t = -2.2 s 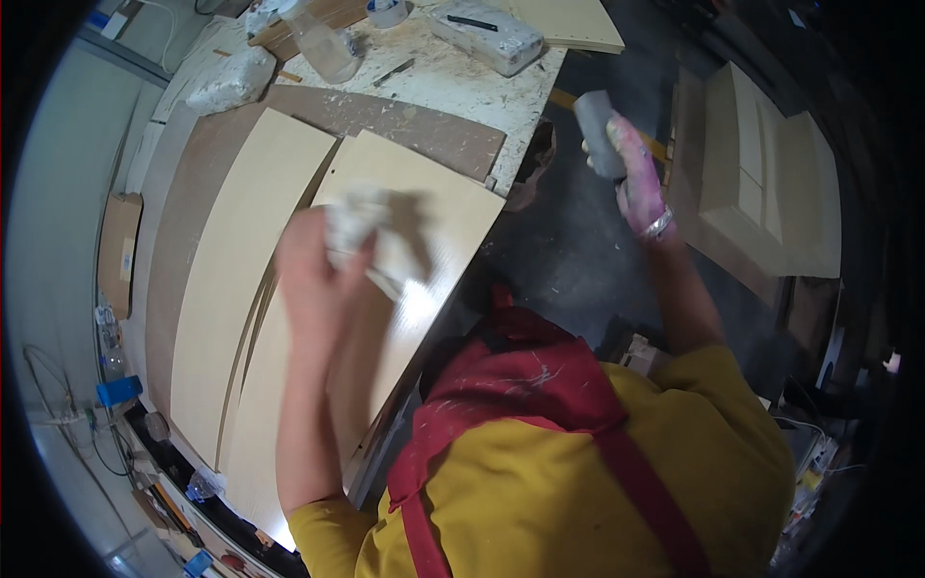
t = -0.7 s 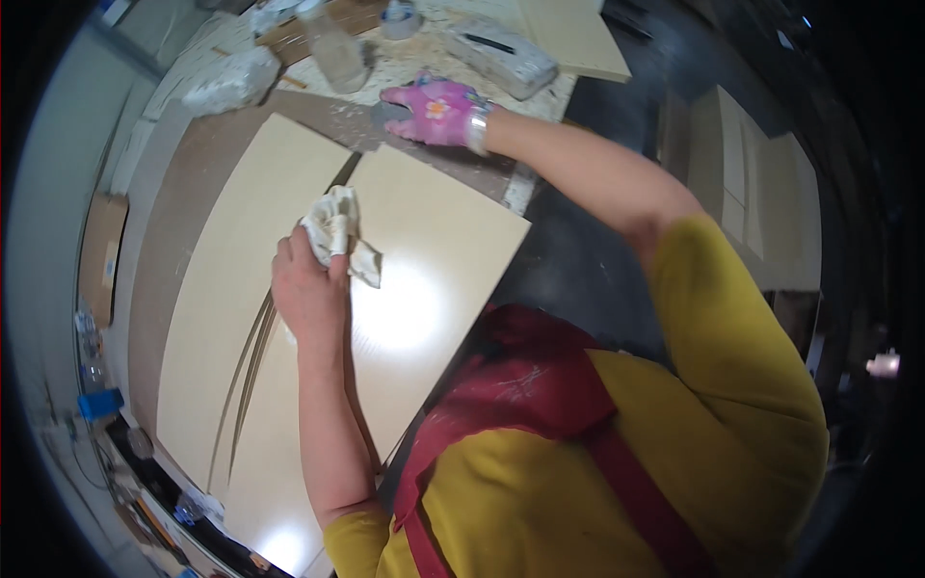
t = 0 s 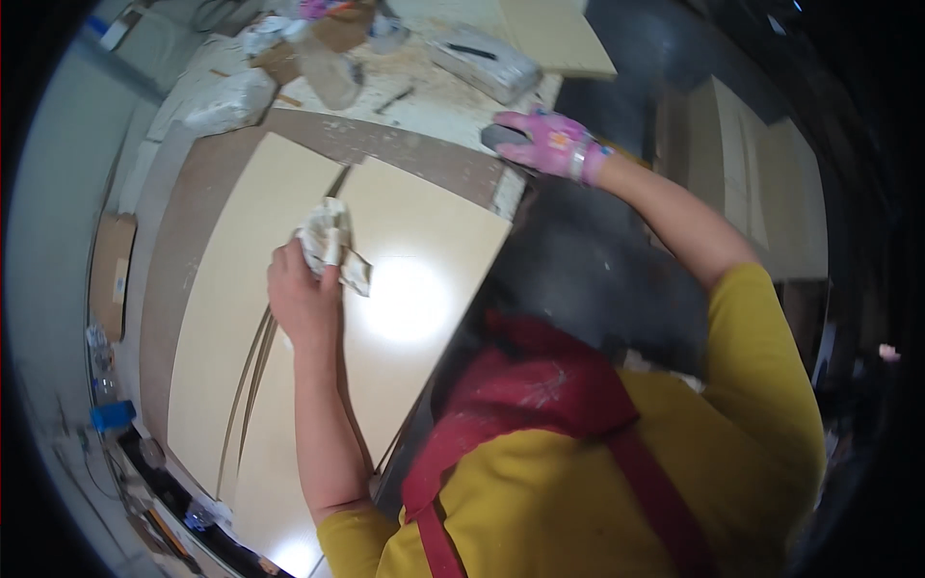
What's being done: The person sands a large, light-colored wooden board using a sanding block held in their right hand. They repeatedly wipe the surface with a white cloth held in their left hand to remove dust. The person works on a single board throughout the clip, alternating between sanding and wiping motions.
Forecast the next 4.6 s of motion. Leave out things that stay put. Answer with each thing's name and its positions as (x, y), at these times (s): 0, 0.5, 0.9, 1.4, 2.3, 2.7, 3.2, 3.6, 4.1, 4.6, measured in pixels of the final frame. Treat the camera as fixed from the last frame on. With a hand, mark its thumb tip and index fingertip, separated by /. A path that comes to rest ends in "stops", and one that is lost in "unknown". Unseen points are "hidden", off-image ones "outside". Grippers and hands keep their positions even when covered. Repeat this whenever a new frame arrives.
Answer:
gray sanding block: (504, 139) (278, 325) (272, 338) (239, 474) (303, 569) (304, 571) (267, 510) (327, 570) (342, 521) (399, 370)
white cloth: (330, 240) (371, 373) (375, 365) (326, 461) (333, 472) (343, 484) (242, 509) (243, 500) (255, 432) (254, 432)
plain light wooden board: (369, 332) (369, 332) (369, 332) (369, 332) (369, 332) (369, 332) (369, 332) (325, 423) (345, 387) (337, 377)
left hand: (330, 258)/(303, 234) (384, 387)/(357, 360) (402, 374)/(369, 344) (360, 476)/(325, 461) (326, 477)/(327, 460) (321, 483)/(316, 464) (244, 513)/(238, 503) (244, 503)/(236, 504) (257, 439)/(242, 434) (257, 440)/(243, 434)
right hand: (490, 156)/(484, 118) (302, 316)/(282, 294) (284, 347)/(260, 315) (254, 486)/(235, 467) (311, 569)/(295, 572) (324, 576)/outside (297, 525)/(253, 499) (345, 577)/(331, 569) (364, 529)/(340, 511) (406, 401)/(386, 365)

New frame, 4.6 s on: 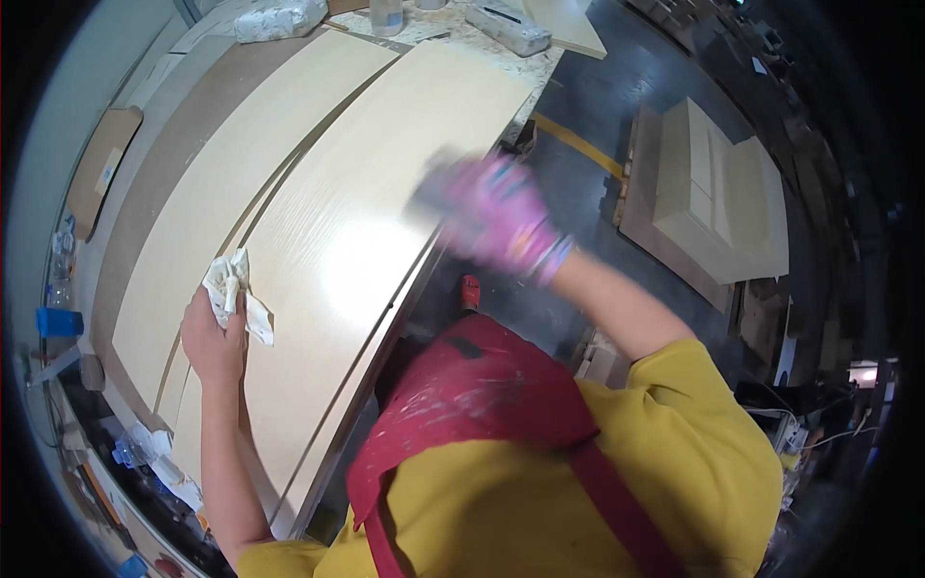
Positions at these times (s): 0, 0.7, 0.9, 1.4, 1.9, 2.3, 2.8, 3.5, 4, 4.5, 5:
gray sanding block: (438, 192) (458, 180) (564, 87) (515, 144) (360, 375) (324, 443) (400, 275) (435, 235) (523, 82) (535, 70) (524, 87)
white cloth: (234, 289) (236, 295) (233, 293) (245, 275) (247, 278) (249, 273) (247, 280) (245, 285) (239, 296) (235, 302) (253, 302)
plain light wooden board: (335, 260) (350, 228) (357, 218) (343, 274) (320, 310) (325, 306) (339, 287) (351, 251) (358, 221) (353, 213) (348, 215)
left hand: (235, 298)/(219, 293) (233, 303)/(221, 290) (234, 304)/(220, 292) (247, 288)/(226, 284) (256, 286)/(229, 272) (255, 280)/(228, 266) (249, 290)/(224, 273) (242, 305)/(225, 298) (239, 306)/(223, 302) (236, 311)/(221, 302) (253, 300)/(236, 259)
right hand: (437, 230)/(424, 188) (478, 181)/(480, 130) (552, 94)/(566, 76) (522, 171)/(511, 120) (395, 397)/(345, 395) (354, 439)/(329, 427) (421, 300)/(390, 254) (450, 248)/(438, 194) (514, 96)/(526, 71) (527, 73)/(540, 59) (537, 75)/(526, 65)

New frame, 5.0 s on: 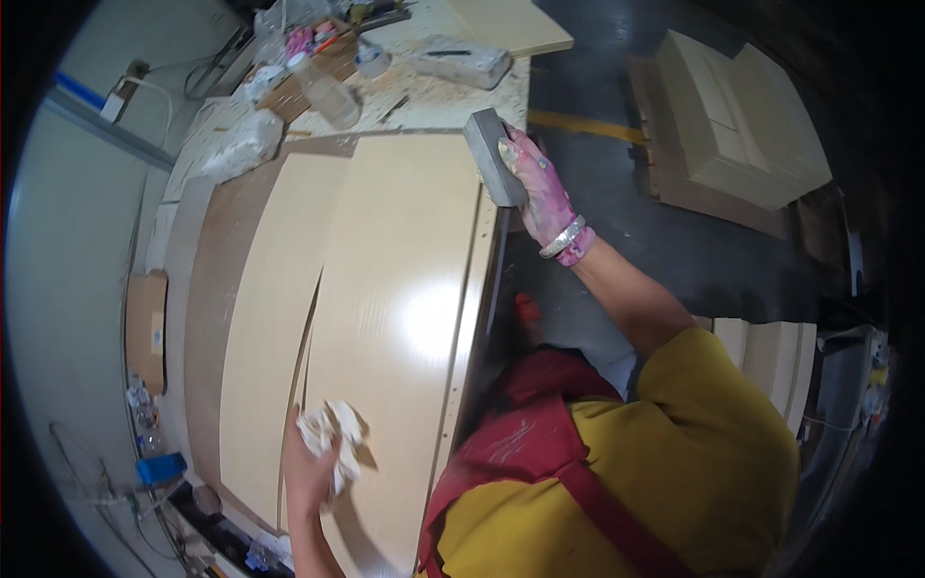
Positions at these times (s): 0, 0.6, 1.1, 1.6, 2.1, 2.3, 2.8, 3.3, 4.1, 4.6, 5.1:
gray sanding block: (494, 158) (474, 181) (469, 194) (462, 209) (472, 204) (476, 197) (470, 216) (627, 91) (584, 116) (576, 100) (440, 152)
white cloth: (332, 441) (312, 418) (223, 441) (170, 384) (208, 359) (207, 377) (335, 509) (426, 166) (354, 532) (591, 162) (326, 357)
plain light wooden board: (387, 325) (381, 374) (287, 345) (236, 328) (258, 334) (255, 323) stops
left hand: (332, 441)/(304, 410) (315, 418)/(308, 408) (221, 447)/(209, 426) (169, 389)/(167, 379) (202, 352)/(198, 345) (199, 380)/(201, 371) (346, 496)/(327, 499) (411, 175)/(394, 154) (352, 527)/(338, 530) (578, 210)/(570, 168) (355, 375)/(323, 382)
right hand: (501, 143)/(487, 125) (491, 162)/(466, 155) (475, 182)/(459, 159) (458, 212)/(448, 170) (472, 197)/(463, 164) (479, 187)/(471, 153) (478, 205)/(449, 183) (649, 80)/(609, 76) (595, 100)/(574, 102) (587, 83)/(559, 90) (456, 130)/(428, 143)

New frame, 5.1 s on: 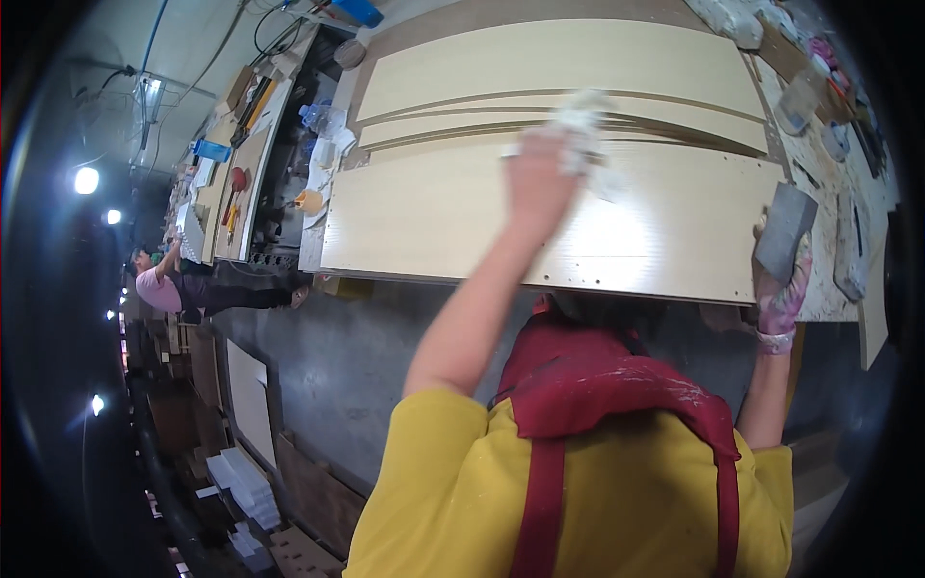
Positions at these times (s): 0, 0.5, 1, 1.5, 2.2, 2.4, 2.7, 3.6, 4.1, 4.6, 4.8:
gray sanding block: (785, 231) (831, 263) (779, 194) (774, 145) (793, 155) (688, 255) (807, 288) (594, 287) (507, 281) (314, 258) (334, 258)
white cloth: (578, 137) (397, 226) (659, 224) (663, 221) (662, 220) (572, 170) (534, 164) (552, 156) (481, 147) (368, 180) (326, 177)
left hand: (569, 170)/(552, 138) (392, 203)/(392, 200) (664, 240)/(667, 216) (664, 234)/(668, 211) (662, 224)/(666, 196) (572, 166)/(577, 139) (535, 155)/(531, 134) (557, 159)/(548, 136) (471, 142)/(465, 122) (373, 170)/(378, 153) (324, 158)/(329, 144)
right hand: (806, 248)/(790, 218) (841, 268)/(840, 245) (772, 207)/(790, 180) (765, 167)/(780, 146) (781, 161)/(792, 154) (693, 263)/(712, 216) (791, 304)/(813, 273) (608, 332)/(599, 285) (528, 313)/(516, 272) (322, 282)/(313, 267) (342, 282)/(331, 248)

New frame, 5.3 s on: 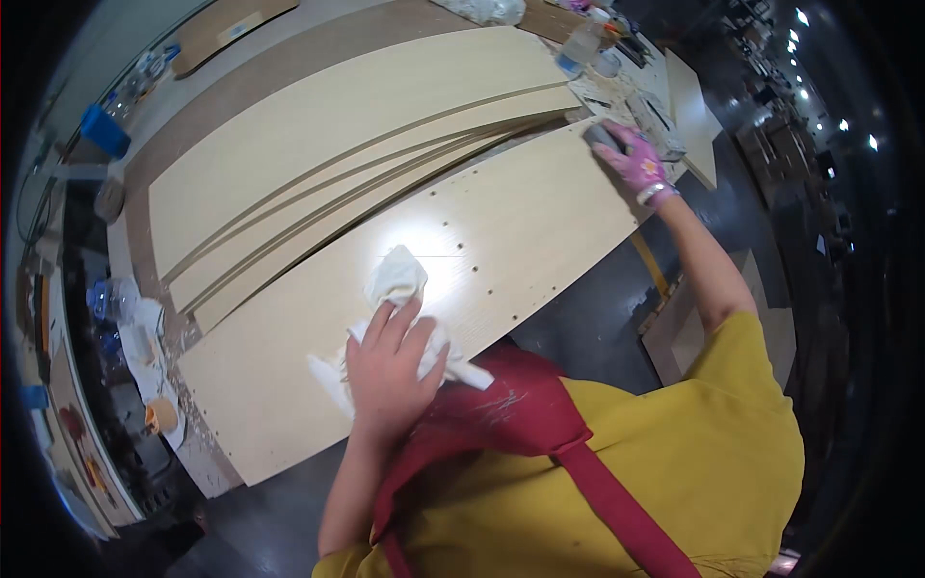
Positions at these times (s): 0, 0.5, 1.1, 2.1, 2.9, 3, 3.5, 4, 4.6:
gray sanding block: (603, 140) (540, 141) (408, 201) (228, 297) (276, 287) (207, 322) (160, 340) (167, 367) (173, 412)
white cloth: (400, 325) (396, 320) (404, 325) (419, 340) (373, 349) (376, 351) (380, 360) (369, 346) (364, 352)
light wooden board with drilled holes: (434, 282) (424, 289) (404, 298) stops
left hand: (436, 348)/(429, 323) (430, 358)/(421, 328) (436, 353)/(428, 325) (467, 349)/(455, 322) (422, 368)/(402, 338) (423, 372)/(403, 339) (424, 367)/(406, 338) (418, 364)/(395, 340) (417, 358)/(395, 326)
right hand: (590, 150)/(597, 122) (525, 174)/(506, 128) (409, 238)/(375, 196) (242, 320)/(224, 286) (278, 314)/(253, 271) (219, 345)/(202, 308) (176, 357)/(160, 325) (189, 390)/(161, 364) (206, 438)/(179, 423)

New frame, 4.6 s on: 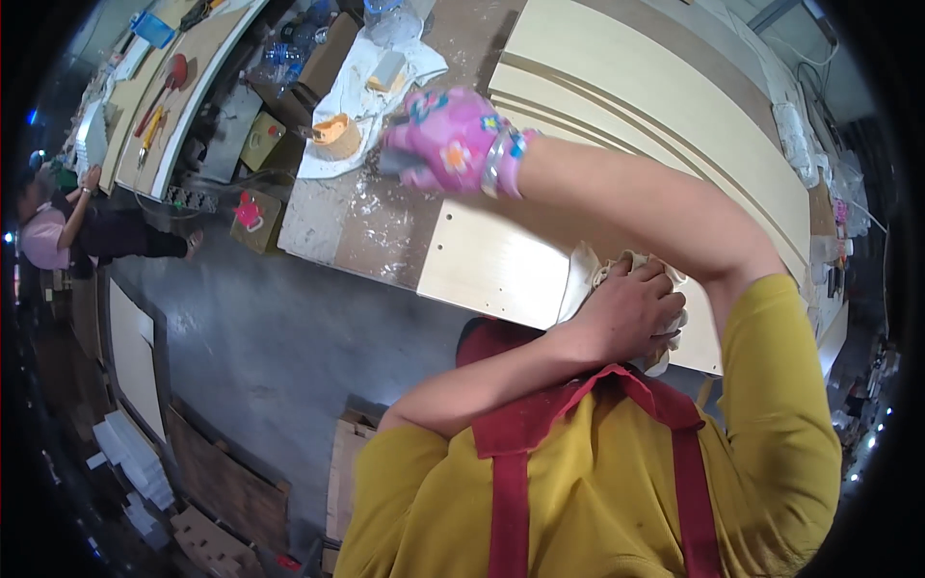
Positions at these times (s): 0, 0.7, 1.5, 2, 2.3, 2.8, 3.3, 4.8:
gray sanding block: (400, 152) (464, 81) (479, 119) (783, 271) (605, 291) (411, 357) (776, 340) (785, 404)
white cloth: (629, 292) (645, 293) (621, 317) (547, 227) (473, 165) (482, 161) (402, 183) (768, 370)
light wooden board with drilled holes: (636, 267) (636, 267) (636, 267) (636, 267) (629, 261) stops
left hand: (665, 334)/(675, 301) (659, 335)/(668, 303) (639, 331)/(652, 301) (563, 190)/(559, 165) (492, 171)/(507, 125) (511, 162)/(512, 125) (419, 149)/(398, 131) (781, 367)/(792, 352)
right hand: (411, 207)/(388, 167) (458, 139)/(438, 102) (475, 154)/(479, 118) (776, 272)/(791, 262) (599, 334)/(600, 275) (426, 397)/(391, 349) (778, 344)/(780, 326) (790, 422)/(792, 404)

